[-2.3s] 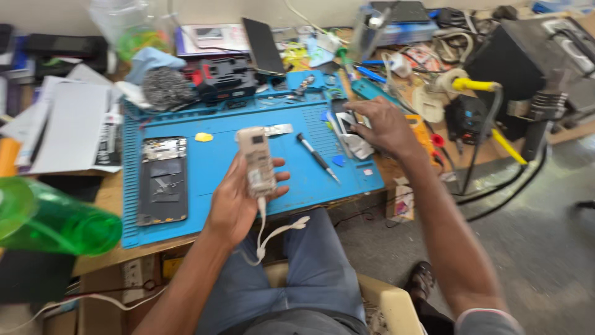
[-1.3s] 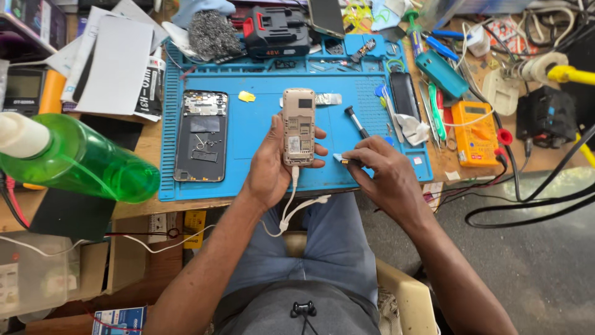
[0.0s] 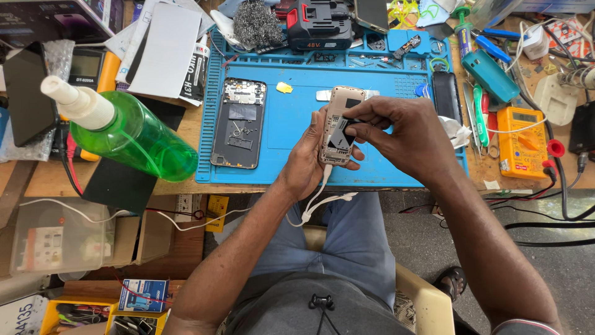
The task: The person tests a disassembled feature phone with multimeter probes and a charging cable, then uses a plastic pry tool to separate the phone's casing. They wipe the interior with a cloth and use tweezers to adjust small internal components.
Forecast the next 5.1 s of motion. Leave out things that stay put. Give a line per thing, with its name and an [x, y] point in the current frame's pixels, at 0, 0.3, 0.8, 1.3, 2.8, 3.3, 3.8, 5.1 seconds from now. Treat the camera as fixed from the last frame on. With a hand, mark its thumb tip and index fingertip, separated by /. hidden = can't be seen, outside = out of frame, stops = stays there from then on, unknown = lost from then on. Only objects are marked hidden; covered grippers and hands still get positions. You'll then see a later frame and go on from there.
feature phone with beige back: [341, 121] [340, 123] [356, 122] [359, 127] hidden hidden hidden [384, 102]
white multi-head charging cable: [306, 217] [304, 218] [315, 220] [325, 216] [144, 218] [161, 214] [179, 211] [356, 182]
left hand: [311, 115]/[351, 110] [314, 117]/[348, 106] [319, 126]/[351, 97] [343, 133]/[352, 129] [345, 94]/[351, 91] unknown
right hand: [350, 130]/[347, 113] [343, 134]/[342, 116] [352, 139]/[359, 117] [368, 141]/[365, 134] unknown

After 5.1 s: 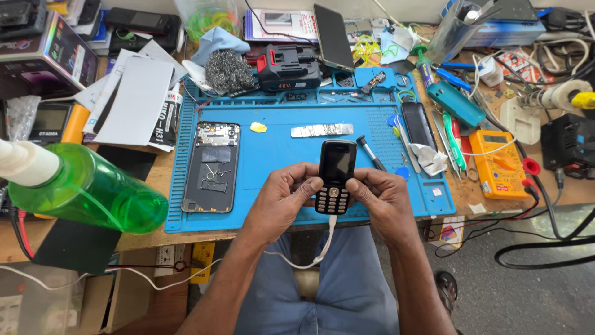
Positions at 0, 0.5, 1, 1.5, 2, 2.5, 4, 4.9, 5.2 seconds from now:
feature phone with beige back: [336, 177] [335, 180] [335, 179] [333, 179] [333, 178] [333, 182] [304, 171] [281, 166] [233, 171]
black and white phone battery: hidden hidden hidden hidden hidden hidden [305, 192] [334, 193] [334, 193]
white multi-head charging cable: [318, 260] [319, 264] [321, 265] [320, 266] [322, 265] [322, 269] [273, 279] [300, 270] [291, 289]
left hand: [322, 181]/[332, 177] [322, 183]/[332, 177] [321, 183]/[331, 175] [319, 182]/[329, 175] [320, 183]/[329, 177] [320, 184]/[330, 177] [295, 170]/[320, 163] [264, 166]/[283, 150] [223, 173]/[241, 156]
right hand: [349, 185]/[342, 179] [349, 185]/[341, 179] [349, 183]/[341, 178] [349, 183]/[340, 178] [347, 185]/[339, 181] [348, 185]/[340, 179] [322, 185]/[313, 155] [318, 210]/[317, 205] [287, 273]/[297, 284]

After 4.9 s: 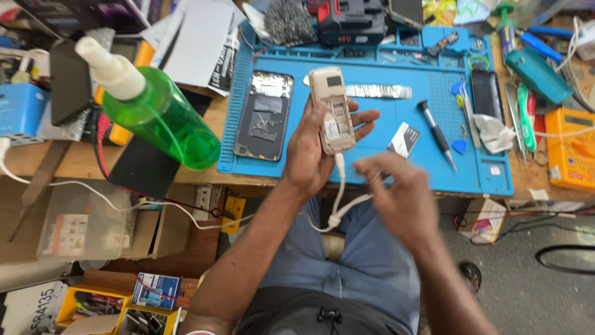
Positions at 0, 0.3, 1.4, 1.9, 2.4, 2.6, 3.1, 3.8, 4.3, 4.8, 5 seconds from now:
feature phone with beige back: [332, 110] [283, 106] [341, 134] [324, 137] [332, 146] [334, 146] [336, 148] [339, 150] [344, 152] stops
white multi-head charging cable: [334, 221] [322, 237] [325, 232] stops
blue plastic pry pick: [459, 146] [459, 146] [459, 146] [439, 151] [399, 182] [362, 177] [355, 179] [358, 180] [359, 179] [359, 159] [359, 151]
left hand: [314, 106]/[336, 92] [273, 107]/[293, 91] [327, 119]/[323, 86] [314, 107]/[323, 95] [329, 114]/[330, 108] [331, 116]/[330, 108] [337, 118]/[331, 109] [342, 123]/[332, 112] [349, 126]/[338, 115] [349, 126]/[341, 117] [342, 125]/[344, 118]
right hand: [365, 161]/[364, 157] [324, 219]/[331, 232] [360, 178]/[367, 154] [439, 152]/[444, 139] [407, 174]/[408, 164] [364, 187]/[367, 169] [359, 182]/[361, 169] [361, 182]/[361, 171] [363, 177]/[363, 166] [360, 157]/[363, 148] [362, 145]/[365, 138]

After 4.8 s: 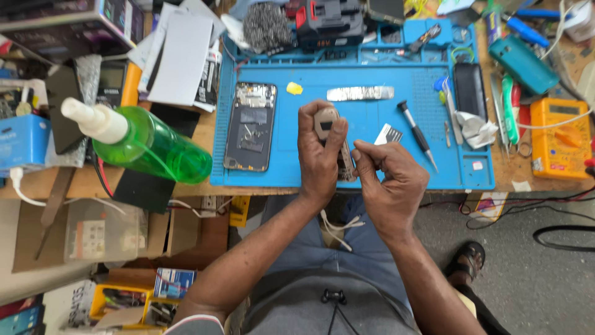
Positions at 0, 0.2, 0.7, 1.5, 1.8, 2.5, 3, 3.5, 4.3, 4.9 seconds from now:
blue plastic pry pick: [353, 154] [353, 146] [357, 146] [354, 132] [355, 145] [354, 152] [357, 154] [359, 156] [360, 161] [349, 129]
left hand: [341, 120]/[332, 110] [332, 120]/[336, 110] [318, 111]/[326, 108] [331, 125]/[337, 117] [308, 116]/[319, 112] [319, 119]/[330, 114] [321, 123]/[331, 117] [313, 118]/[328, 113] [322, 123]/[331, 117] [325, 124]/[334, 117]
right hand: [355, 152]/[357, 143] [356, 139]/[359, 132] [356, 152]/[362, 135] [354, 139]/[359, 130] [360, 149]/[363, 138] [352, 154]/[358, 146] [349, 139]/[354, 133] [357, 163]/[366, 142] [358, 163]/[364, 152] [351, 136]/[356, 130]

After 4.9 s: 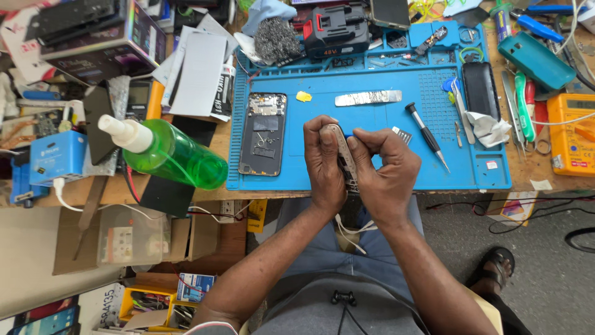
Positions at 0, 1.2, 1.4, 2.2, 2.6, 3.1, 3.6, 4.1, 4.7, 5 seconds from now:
feature phone with beige back: [345, 158] [344, 152] [345, 149] [345, 152] [335, 148] [339, 157] [343, 161] [343, 159] [339, 154] [339, 152]
blue plastic pry pick: [350, 138] [367, 156] [368, 152] [365, 147] [354, 148] [355, 159] [355, 159] [354, 155] [349, 143] [346, 139]
left hand: [327, 135]/[337, 128] [323, 130]/[336, 120] [326, 126]/[337, 116] [328, 129]/[338, 119] [315, 125]/[322, 114] [332, 130]/[332, 124] [334, 131]/[335, 126] [335, 133]/[336, 128] [334, 138]/[340, 130] [332, 136]/[341, 129]
right hand: [354, 145]/[358, 138] [366, 159]/[370, 149] [367, 154]/[372, 145] [363, 149]/[368, 141] [356, 152]/[360, 141] [356, 163]/[360, 152] [354, 162]/[359, 154] [354, 155]/[361, 150] [349, 146]/[357, 145] [346, 138]/[353, 139]

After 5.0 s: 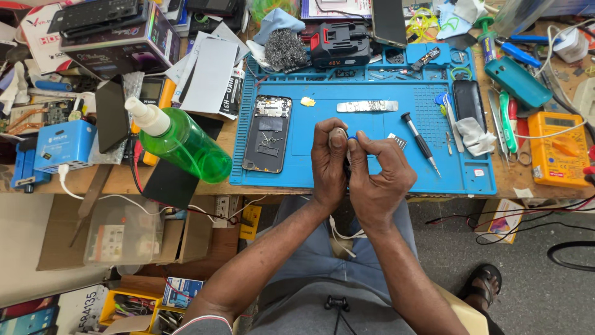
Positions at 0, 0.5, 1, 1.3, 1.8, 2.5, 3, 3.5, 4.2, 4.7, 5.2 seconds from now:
feature phone with beige back: [343, 152] [345, 149] [346, 145] [346, 144] [347, 145] [348, 144] [348, 146] [349, 146] [350, 143] [366, 148] [365, 152]
blue plastic pry pick: [351, 139] [368, 133] [368, 144] [367, 142] [365, 146] [370, 144] [369, 145] [366, 146] [349, 128] [384, 138] [386, 151]
left hand: [338, 136]/[346, 131] [369, 153]/[343, 130] [365, 150]/[348, 124] [364, 149]/[350, 128] [365, 149]/[350, 132] [368, 148]/[350, 130] [367, 149]/[351, 132] [370, 149]/[351, 134] [372, 149]/[354, 123] [363, 158]/[357, 136] [364, 167]/[359, 145]
right hand: [352, 138]/[358, 139] [370, 134]/[374, 125] [369, 148]/[375, 137] [367, 147]/[373, 137] [366, 148]/[373, 145] [373, 146]/[380, 138] [370, 147]/[377, 139] [369, 148]/[376, 144] [359, 136]/[356, 123] [382, 142]/[387, 132] [387, 154]/[392, 145]

